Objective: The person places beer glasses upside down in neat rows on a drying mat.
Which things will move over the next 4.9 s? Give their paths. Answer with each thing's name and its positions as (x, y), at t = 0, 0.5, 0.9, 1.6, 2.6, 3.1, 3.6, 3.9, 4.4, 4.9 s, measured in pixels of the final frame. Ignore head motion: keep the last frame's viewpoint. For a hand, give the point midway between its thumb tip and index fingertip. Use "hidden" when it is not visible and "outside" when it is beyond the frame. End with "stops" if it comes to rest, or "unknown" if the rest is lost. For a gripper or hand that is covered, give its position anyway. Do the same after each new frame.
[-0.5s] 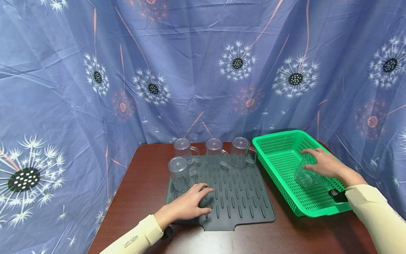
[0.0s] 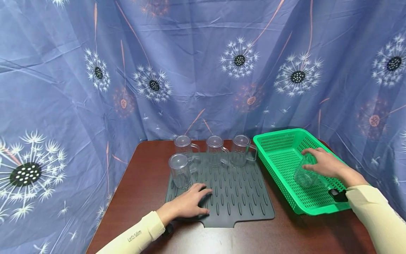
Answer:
clear beer glass with handle: (307, 171) (306, 172) (306, 172) (301, 165) (288, 152) (274, 155) (262, 161) (255, 165) (244, 171) (236, 175)
right hand: (305, 161) (304, 162) (304, 161) (303, 153) (298, 140) (286, 142) (277, 148) (270, 152) (260, 158) (251, 162)

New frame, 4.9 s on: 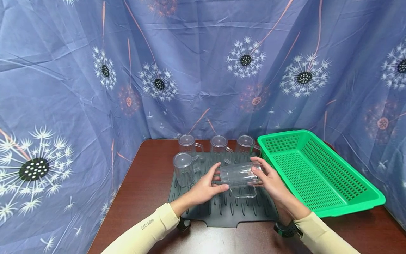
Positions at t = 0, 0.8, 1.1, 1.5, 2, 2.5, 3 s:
clear beer glass with handle: (240, 175) (234, 172) (231, 173) (225, 169) (221, 170) stops
left hand: (228, 173) (226, 166) (226, 164) (227, 163) (227, 162) (228, 161) (231, 160)
right hand: (255, 163) (251, 165) (249, 168) (248, 169) (249, 172) (250, 175) unknown

